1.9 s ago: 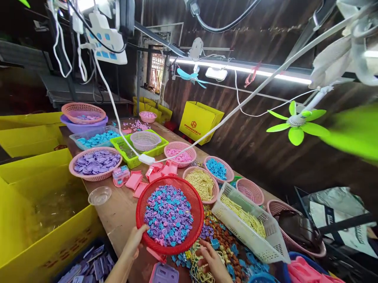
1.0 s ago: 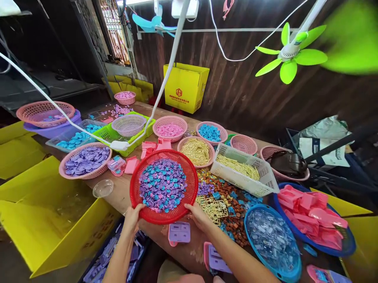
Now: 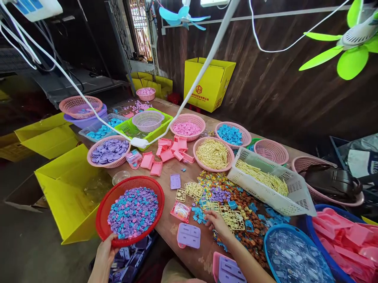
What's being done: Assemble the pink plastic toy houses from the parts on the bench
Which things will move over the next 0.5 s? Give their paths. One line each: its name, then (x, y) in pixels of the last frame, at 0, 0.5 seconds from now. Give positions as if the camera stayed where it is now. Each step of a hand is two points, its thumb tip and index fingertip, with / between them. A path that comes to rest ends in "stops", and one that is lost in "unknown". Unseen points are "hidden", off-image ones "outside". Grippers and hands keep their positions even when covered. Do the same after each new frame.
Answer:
red basket of blue and purple pieces: (131, 210) (155, 187)
left hand: (119, 234)/(114, 232) (143, 205)/(142, 202)
right hand: (206, 215)/(204, 213) (220, 221)/(220, 220)

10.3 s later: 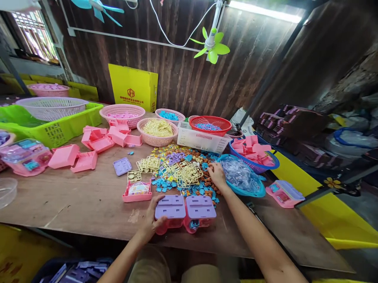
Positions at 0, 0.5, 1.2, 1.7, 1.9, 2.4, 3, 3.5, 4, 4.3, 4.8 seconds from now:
pink toy house with purple roof: (170, 212) (167, 209) (168, 207) (168, 209) (165, 206) (166, 205) (167, 205) (167, 204) (163, 203) stops
small blue plastic piece: hidden (192, 174) (175, 209) (184, 218) (176, 223) (165, 212) (164, 209) (164, 208) (160, 207) stops
left hand: (167, 214)/(165, 197) (161, 200)/(157, 184) (169, 208)/(168, 193) (167, 219)/(165, 200) (159, 204)/(158, 195) (154, 204)/(153, 195) (156, 205)/(155, 195) (157, 203)/(156, 194) (162, 208)/(154, 192) (167, 212)/(156, 191) (165, 211)/(156, 189)
right hand: (207, 168)/(206, 167) (195, 172)/(193, 176) (174, 216)/(174, 207) (185, 224)/(185, 214) (176, 228)/(178, 217) (164, 218)/(167, 210) (161, 213)/(166, 204) (161, 212)/(165, 203) (163, 211)/(163, 203) (163, 215)/(164, 206) (160, 213)/(162, 208)

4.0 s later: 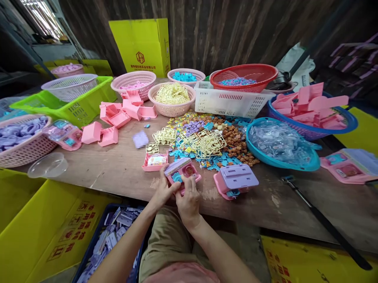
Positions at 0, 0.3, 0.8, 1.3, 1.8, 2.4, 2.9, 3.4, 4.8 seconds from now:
pink toy house with purple roof: (181, 174) (183, 174) (183, 173) (183, 174) (183, 175) (182, 178) (184, 182) (186, 183) (186, 173)
small blue plastic piece: (177, 178) (178, 180) (177, 179) (178, 177) (178, 178) (175, 181) (177, 189) (180, 191) hidden
left hand: (178, 180)/(170, 164) (183, 184)/(173, 163) (181, 183)/(172, 161) (182, 183)/(174, 164) (182, 183)/(176, 161) (178, 188)/(174, 162) (180, 194)/(173, 167) (182, 199)/(178, 171) (177, 170)/(176, 164)
right hand: (179, 183)/(179, 176) (179, 186)/(181, 178) (177, 184)/(178, 180) (185, 177)/(188, 166) (183, 177)/(188, 163) (258, 166)/(252, 164) (235, 151)/(232, 153) (209, 135)/(206, 135) (186, 178)/(186, 179)

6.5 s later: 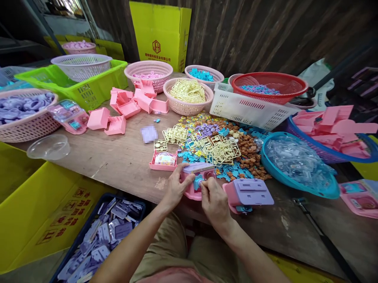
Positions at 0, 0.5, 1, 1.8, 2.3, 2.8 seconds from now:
pink toy house with purple roof: (198, 179) (201, 188) (204, 188) (212, 199) hidden hidden
pink toy house with purple roof: (249, 195) (248, 196) (241, 195) outside outside outside
left hand: (193, 174)/(190, 166) (188, 199)/(196, 180) (203, 197)/(210, 177) (203, 200)/(216, 184) unknown
right hand: (201, 184)/(200, 190) (252, 198)/(253, 181) (243, 203)/(244, 179) (377, 239)/outside (367, 218)/outside (331, 227)/(346, 198)

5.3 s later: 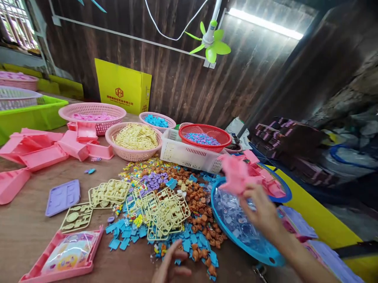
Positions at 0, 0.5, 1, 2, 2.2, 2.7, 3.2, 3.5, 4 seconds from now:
pink toy house body: (237, 175) (194, 200) (151, 226) (134, 200) (130, 205) (113, 214) stops
pink toy house body: hidden hidden hidden (184, 176) (183, 178) (136, 236) (153, 240) outside outside
pink toy house body: hidden hidden hidden (173, 220) (164, 274) stops
flat pink tray-shaped panel: (12, 185) (12, 185) (12, 185) (12, 185) (12, 185) (12, 185) (12, 185) (9, 189) outside
right hand: (243, 198)/(243, 202) (238, 159)/(245, 152) (245, 162)/(254, 157) (186, 182)/(183, 181) (187, 182)/(186, 185) (167, 238)/(174, 211) (143, 256)/(170, 204) outside/(159, 222) outside/(140, 258)

